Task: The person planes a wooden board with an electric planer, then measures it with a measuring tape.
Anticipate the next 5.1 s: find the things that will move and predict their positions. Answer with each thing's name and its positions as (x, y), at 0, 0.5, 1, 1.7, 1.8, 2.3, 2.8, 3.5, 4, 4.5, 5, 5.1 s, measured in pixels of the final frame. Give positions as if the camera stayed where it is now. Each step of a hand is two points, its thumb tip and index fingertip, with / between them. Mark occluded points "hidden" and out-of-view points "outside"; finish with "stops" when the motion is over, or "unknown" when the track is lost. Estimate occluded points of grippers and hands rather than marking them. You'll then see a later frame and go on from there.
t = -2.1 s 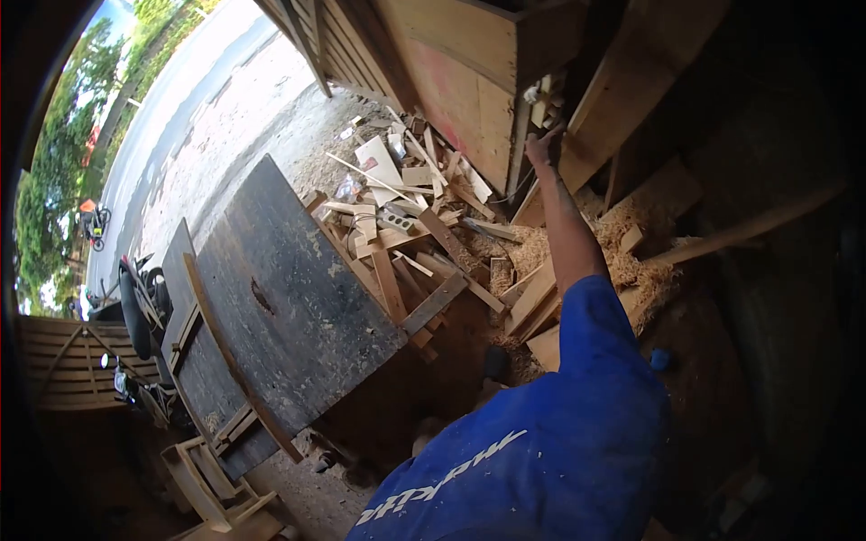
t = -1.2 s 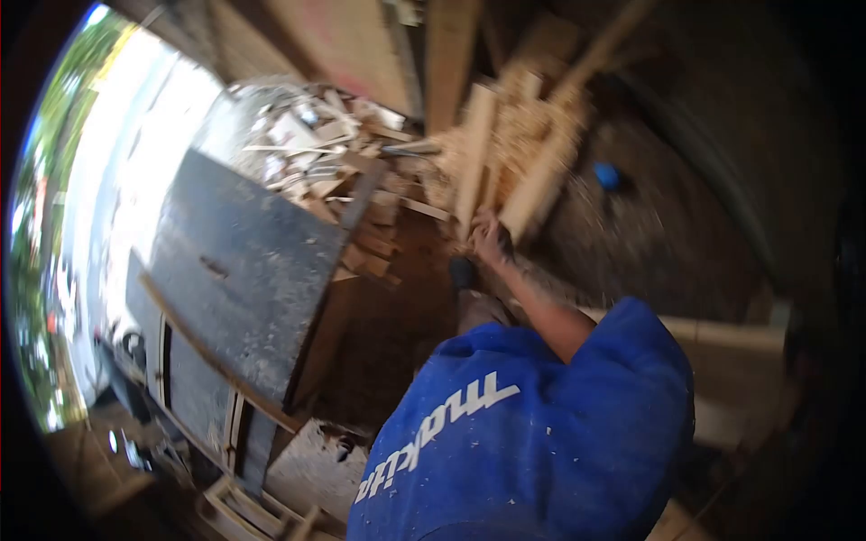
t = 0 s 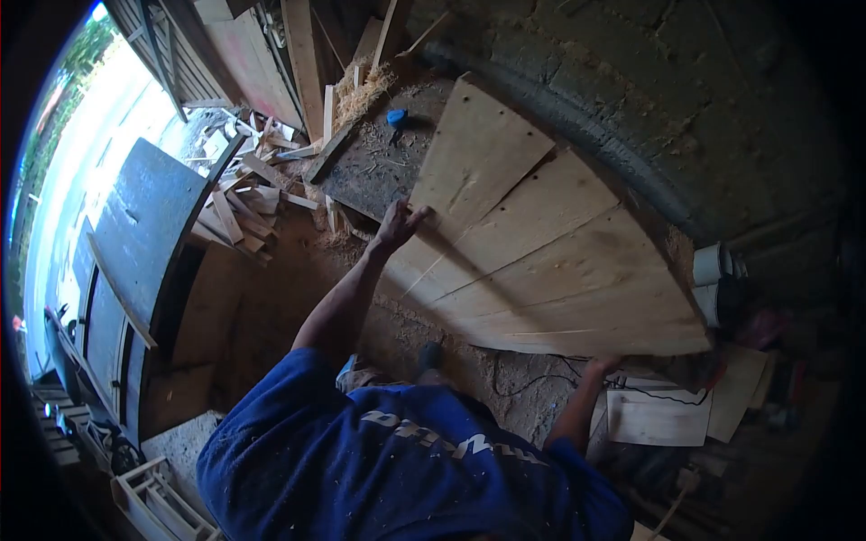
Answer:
large wooden plank panel: (541, 243) (459, 305) (201, 308) (261, 327) (274, 335) (267, 336) (255, 360) (242, 363) (230, 358) (223, 350) (204, 345) (203, 342)
left hand: (428, 213)/(422, 207) (360, 262)/(359, 253) (185, 421)/(188, 408) (202, 406)/(221, 406) (216, 402)/(234, 400) (234, 403)/(249, 407) (337, 464)/(347, 462) (311, 459)/(323, 457) (298, 456)/(314, 456) (290, 450)/(307, 449) (274, 440)/(292, 443) (271, 440)/(289, 442)
right hand: (617, 345)/(621, 337) (662, 359)/(676, 356) (531, 261)/(539, 238) (292, 212)/(305, 211) (299, 224)/(309, 224) (300, 244)/(303, 240) (446, 321)/(455, 320) (418, 315)/(437, 318) (409, 310)/(426, 311) (399, 304)/(415, 307) (372, 300)/(393, 308) (373, 297)/(393, 306)

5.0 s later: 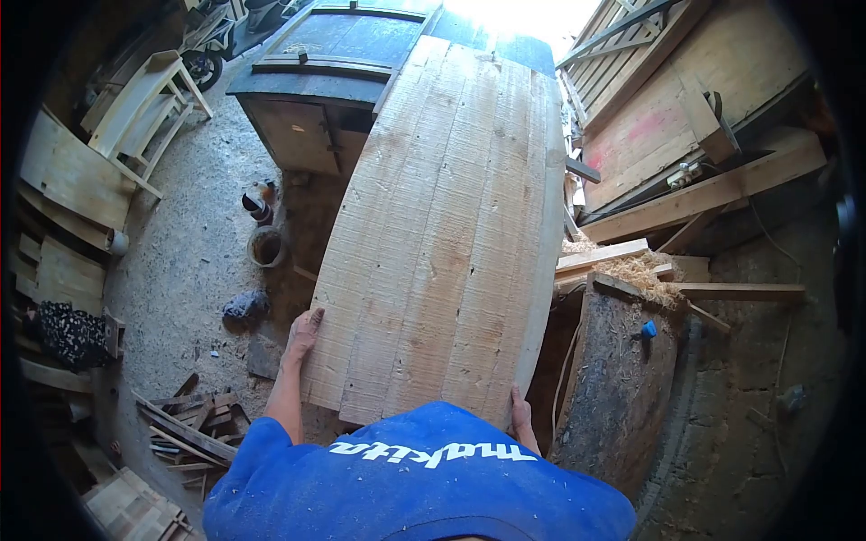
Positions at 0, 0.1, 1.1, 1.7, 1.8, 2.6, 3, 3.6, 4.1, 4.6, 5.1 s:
large wooden plank panel: (451, 223) (451, 220) (459, 182) (466, 162) (465, 159) (464, 154) (466, 148) (470, 124) (473, 99) (474, 83) (469, 86)
left hand: (323, 308)/(317, 323) (323, 305)/(318, 320) (336, 254)/(332, 272) (346, 228)/(341, 247) (346, 227)/(341, 245) (350, 220)/(346, 236) (352, 211)/(350, 228) (368, 165)/(365, 186) (378, 137)/(371, 159) (372, 141)/(364, 156) (413, 188)/(422, 142)
right hand: (517, 384)/(504, 399) (517, 382)/(504, 396) (525, 339)/(513, 354) (529, 315)/(518, 334) (530, 312)/(519, 331) (532, 301)/(521, 319) (535, 288)/(525, 305) (542, 242)/(532, 261) (545, 207)/(536, 230) (546, 184)/(540, 208) (538, 189)/(555, 188)

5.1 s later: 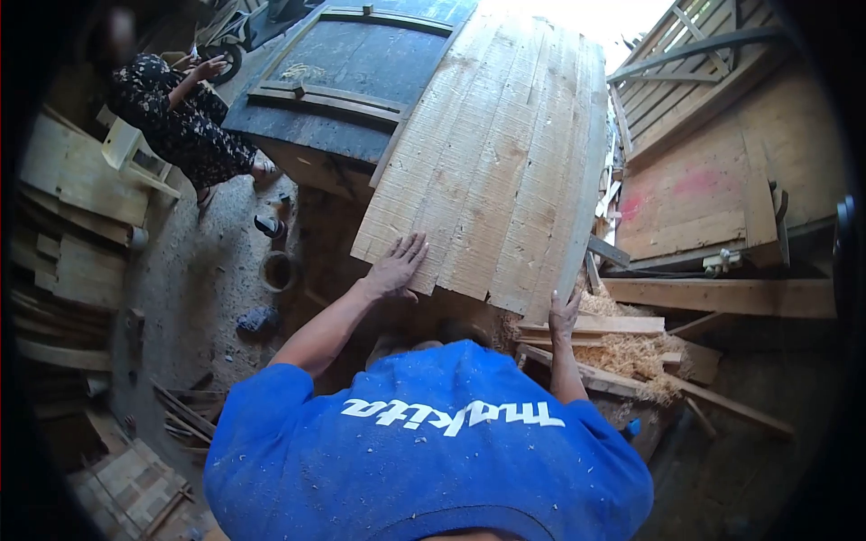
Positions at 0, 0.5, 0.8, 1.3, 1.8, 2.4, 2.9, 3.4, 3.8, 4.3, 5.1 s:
large wooden plank panel: (494, 156) (498, 169) (496, 162) (503, 127) (515, 95) (519, 69) (522, 68) (521, 60) (505, 34) (506, 11) outside
narrow sawn wooden board: hidden hidden hidden hidden hidden hidden hidden hidden (574, 75) (593, 85) (578, 143)
left hand: (412, 293)/(426, 241) (404, 280)/(425, 232) (402, 276)/(424, 228) (415, 224)/(442, 173) (439, 171)/(462, 127) (461, 132)/(480, 95) (470, 114)/(487, 80) (474, 105)/(490, 73) (490, 67)/(497, 47) (472, 22)/(477, 11) (427, 18)/outside
right hand: (553, 292)/(573, 287) (536, 325)/(548, 302) (538, 320)/(547, 299) (551, 262)/(560, 240) (565, 210)/(570, 190) (575, 167)/(578, 150) (579, 151)/(581, 135) (580, 145)/(582, 129) (609, 103)/(607, 92) (636, 114)/(633, 100) (601, 257)/(603, 241)

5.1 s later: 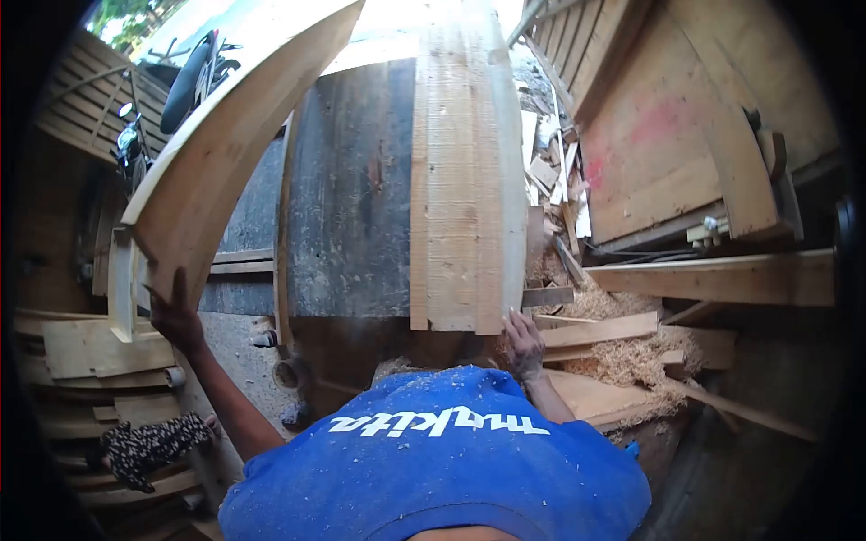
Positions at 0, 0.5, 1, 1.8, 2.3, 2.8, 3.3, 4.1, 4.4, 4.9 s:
large wooden plank panel: (223, 149) (243, 133) (242, 148) (224, 247) (242, 371) (354, 481) outside outside outside outside
left hand: (181, 279)/(162, 270) (182, 298)/(166, 289) (196, 309)/(185, 306) (248, 326)/(236, 314) (299, 442)/(279, 418) (325, 387)/(342, 399) (375, 506)/(399, 497) outside outside (524, 505)/(525, 499)
right hand: (514, 335)/(510, 318) (666, 252)/(674, 246) (686, 244)/(690, 245) (430, 375)/(447, 347) (267, 449)/(268, 429) outside outside outside outside outside

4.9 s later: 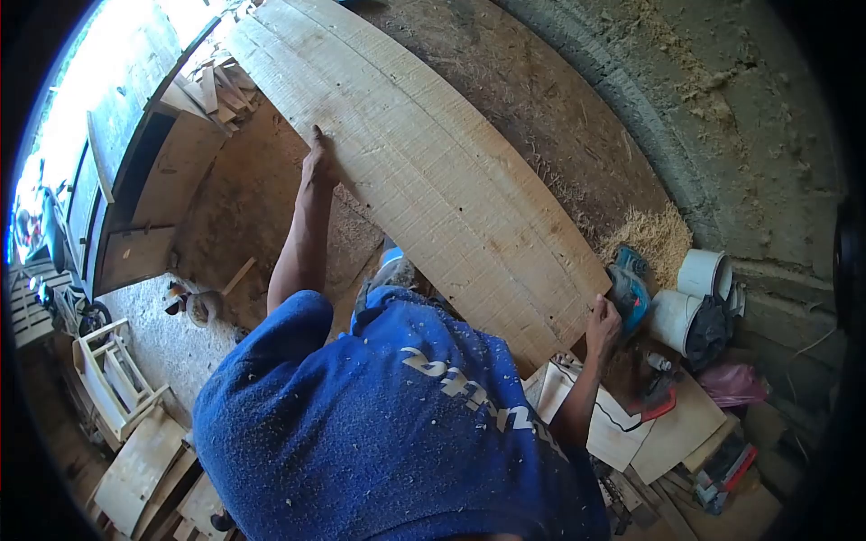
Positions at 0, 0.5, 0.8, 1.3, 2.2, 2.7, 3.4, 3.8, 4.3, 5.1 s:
large wooden plank panel: (419, 176) (345, 99) (327, 72) (395, 136) (458, 192) (468, 200) (492, 201) (506, 211) (526, 233) (534, 244)
blue tape measure: outside outside outside (557, 115) (675, 363) hidden hidden hidden hidden hidden
teal electric planer: (628, 289) (628, 289) (628, 289) (628, 289) (628, 289) (628, 289) (623, 354) (620, 336) (628, 344) (630, 383)
left hand: (314, 129)/(339, 140) (326, 131)/(340, 148) (327, 131)/(340, 145) (325, 134)/(335, 140) (408, 198)/(397, 194) (432, 215)/(401, 207) (456, 242)/(434, 215) (476, 239)/(438, 230) (508, 270)/(481, 255) (521, 293)/(507, 286)
right hand: (602, 295)/(602, 299) (428, 37)/(429, 18) (350, 4)/outside (547, 123)/(559, 103) (676, 364)/(685, 355) (647, 330)/(656, 322) (626, 358)/(626, 358) (628, 342)/(629, 347) (627, 351)/(635, 351) (631, 390)/(632, 392)

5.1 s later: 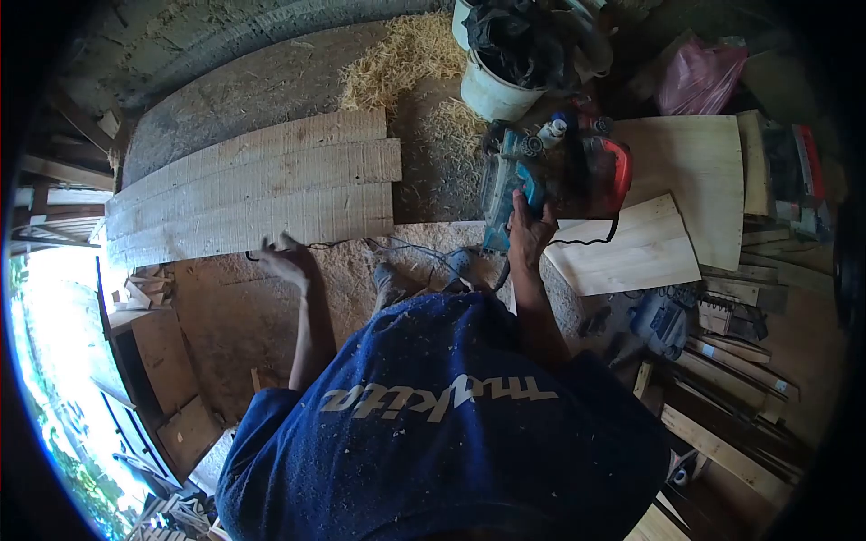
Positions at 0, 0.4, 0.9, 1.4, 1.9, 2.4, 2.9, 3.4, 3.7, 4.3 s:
teal electric planer: (514, 187) (438, 183) (450, 168) (466, 169) (514, 170) (524, 168) (523, 177) stops
red electric planer: (599, 169) (599, 169) (599, 169) (599, 169) (599, 169) (600, 173) (631, 233) (574, 333) (434, 291) (421, 233)
red-handled hand tool: (525, 157) (525, 157) (523, 159) outside outside hidden hidden hidden hidden hidden
left hand: (286, 232)/(271, 238) (482, 174)/(476, 182) (463, 148)/(455, 150) (486, 165)/(464, 160) (534, 178)/(501, 166) (571, 170)/(540, 166) (386, 275)/(387, 273) (327, 294)/(328, 288) (352, 326)/(352, 296) (412, 263)/(423, 235)
right hand: (516, 193)/(524, 193) (485, 198)/(481, 190) (551, 190)/(550, 168) (635, 25)/(629, 9) outside (617, 145)/(623, 143) (632, 221)/(632, 218) (581, 360)/(582, 339) (429, 317)/(428, 294) (426, 263)/(416, 240)

